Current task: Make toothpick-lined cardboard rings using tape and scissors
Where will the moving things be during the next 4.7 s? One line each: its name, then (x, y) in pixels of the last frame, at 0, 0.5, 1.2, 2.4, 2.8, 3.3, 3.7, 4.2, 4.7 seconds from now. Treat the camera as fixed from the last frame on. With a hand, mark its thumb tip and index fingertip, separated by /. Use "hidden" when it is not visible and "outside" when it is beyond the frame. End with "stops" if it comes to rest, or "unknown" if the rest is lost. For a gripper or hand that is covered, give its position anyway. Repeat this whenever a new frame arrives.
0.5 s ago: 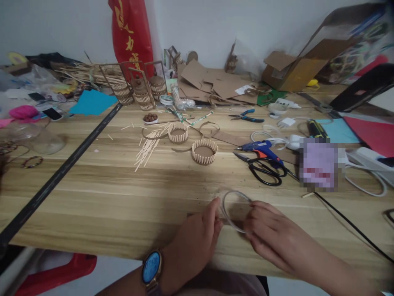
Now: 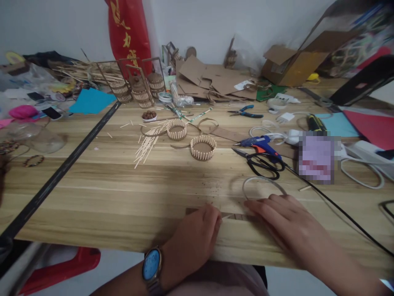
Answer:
thin roll of double-sided tape: (265, 196) (258, 216) (247, 250) (230, 239) (229, 239) (231, 238) (231, 237) (232, 238) (239, 236)
left hand: (217, 219)/(219, 223) (220, 241)/(228, 227) (192, 238)/(196, 224) (190, 239)/(193, 229) (190, 239)/(193, 229) (189, 238)/(192, 230) (188, 239)/(190, 232) (190, 240)/(191, 227) (195, 226)/(197, 208)

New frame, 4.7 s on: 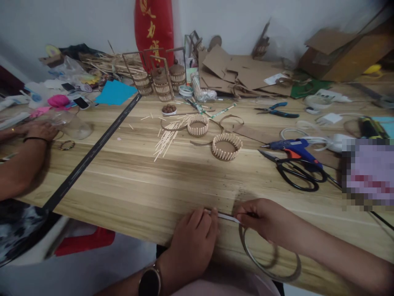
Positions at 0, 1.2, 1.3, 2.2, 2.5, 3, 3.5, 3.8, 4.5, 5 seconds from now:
narrow brown cardboard strip: (234, 218) (234, 218) (234, 218) (234, 218) (234, 218) (234, 218) (234, 218) (234, 218) (264, 232) (262, 235)
thin roll of double-sided tape: (271, 252) (319, 273) (318, 273) (314, 270) (313, 270) (311, 270) (313, 271) (314, 270) (319, 276) (329, 279)
left hand: (215, 229)/(217, 210) (210, 228)/(217, 212) (210, 228)/(217, 213) (209, 231)/(217, 216) (209, 231)/(217, 215) (210, 231)/(217, 216) (212, 228)/(217, 216) (246, 235)/(246, 230) (263, 230)/(257, 229) (263, 243)/(261, 225)
right hand: (231, 219)/(249, 228) (262, 229)/(284, 239) (262, 227)/(282, 237) (261, 224)/(277, 234) (260, 224)/(277, 233) (261, 225)/(277, 234) (262, 225)/(276, 237) (264, 225)/(277, 240) (266, 234)/(279, 247) (270, 241)/(281, 249)

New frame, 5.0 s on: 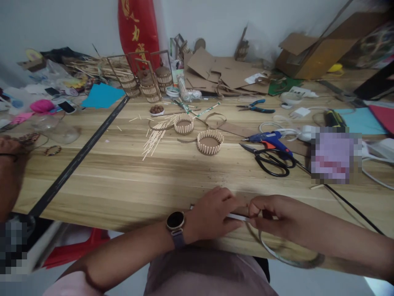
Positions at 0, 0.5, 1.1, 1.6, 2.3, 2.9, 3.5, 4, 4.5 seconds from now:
narrow brown cardboard strip: (239, 216) (236, 215) (230, 222) (224, 218) (216, 213) (212, 200) (203, 183) (209, 211) (200, 198)
thin roll of double-sided tape: (291, 246) (281, 241) (291, 247) (294, 257) (292, 252) (297, 252) (296, 249) (295, 246) (255, 210)
left hand: (243, 224)/(242, 209) (231, 215)/(229, 213) (215, 214)/(229, 207) (209, 209)/(206, 212) (207, 215)/(207, 216) (205, 206)/(202, 212) (197, 191)/(193, 198) (195, 208)/(201, 204) (178, 199)/(186, 203)
right hand: (247, 221)/(256, 228) (241, 221)/(249, 228) (245, 225)/(256, 230) (248, 232)/(259, 241) (250, 231)/(262, 243) (259, 240)/(272, 250) unknown

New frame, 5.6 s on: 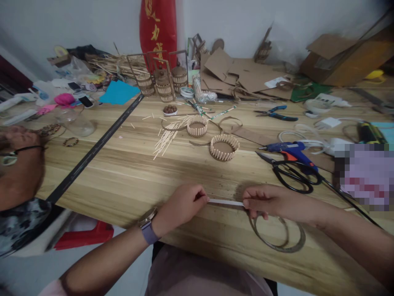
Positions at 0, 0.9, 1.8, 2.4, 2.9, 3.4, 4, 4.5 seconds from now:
narrow brown cardboard strip: (215, 203) (219, 203) (219, 204) (223, 204) (223, 205) (228, 202) (216, 188) (213, 209)
thin roll of double-sided tape: (279, 231) (284, 238) (280, 235) (278, 235) (280, 239) (279, 236) (282, 246) (284, 256)
left hand: (207, 197)/(204, 204) (207, 200)/(206, 205) (211, 201)/(197, 201) (218, 205)/(218, 202) (217, 206)/(217, 211) (221, 206)/(218, 210) (213, 193)/(209, 198) (206, 206)/(209, 209)
right hand: (238, 207)/(247, 212) (237, 209)/(252, 214) (235, 208)/(252, 213) (237, 208)/(251, 215) (239, 208)/(255, 218) (244, 208)/(259, 221) (256, 264)/(267, 283) (237, 221)/(255, 229)

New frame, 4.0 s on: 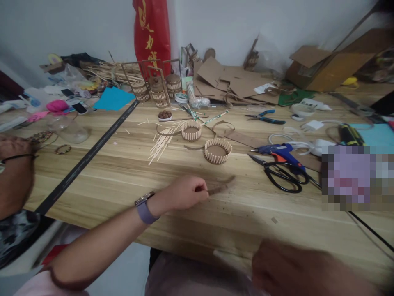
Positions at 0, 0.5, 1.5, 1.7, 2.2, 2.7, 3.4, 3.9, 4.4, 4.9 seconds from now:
narrow brown cardboard strip: (211, 191) (208, 212) (213, 210) (213, 210) (213, 211) (213, 212) (213, 211) (221, 209) (232, 206) (231, 204)
thin roll of double-sided tape: (274, 245) (276, 254) (271, 244) (272, 243) (273, 241) (274, 238) (274, 239) (274, 235) (269, 235) (276, 242)
left hand: (207, 196)/(204, 200) (201, 209)/(204, 212) (207, 212)/(214, 216) (208, 212)/(214, 217) (207, 214)/(214, 218) (209, 215)/(209, 220) (214, 218)/(221, 217) (226, 213)/(228, 216) (235, 212)/(229, 222) (238, 209)/(235, 221)
right hand: (250, 264)/(261, 283) (231, 222)/(248, 230) (227, 218)/(244, 221) (227, 219)/(243, 222) (229, 217)/(244, 220) (232, 214)/(242, 220) (235, 212)/(242, 222) (240, 210)/(245, 221) (246, 211)/(250, 222) (255, 219)/(253, 227)

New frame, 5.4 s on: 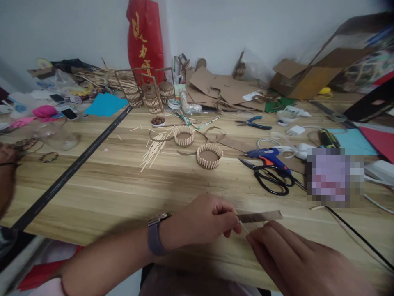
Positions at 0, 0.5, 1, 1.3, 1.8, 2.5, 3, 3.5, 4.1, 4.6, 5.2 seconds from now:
narrow brown cardboard strip: (229, 215) (215, 220) (195, 212) (190, 212) (190, 212) (190, 212) (194, 217) (192, 222) stops
thin roll of double-sided tape: (273, 254) (283, 265) (271, 263) (271, 260) (279, 281) (300, 281) (313, 292) (274, 255) (269, 249) stops
left hand: (236, 221)/(239, 237) (212, 218)/(212, 231) (229, 211)/(227, 215) (243, 238)/(235, 237) (236, 248)/(232, 255) (220, 220)/(226, 212) (218, 220)/(224, 229) (215, 218)/(222, 226) (216, 218)/(223, 223) (216, 221)/(224, 225) (219, 222)/(223, 226)
right hand: (254, 240)/(253, 250) (259, 237)/(267, 255) (244, 237)/(255, 243) (249, 245)/(256, 251) (253, 249)/(243, 253) (273, 258)/(292, 277) (269, 262)/(286, 276) (237, 232)/(259, 236) (230, 225)/(252, 231) (231, 226)/(251, 232) (235, 223)/(246, 229)

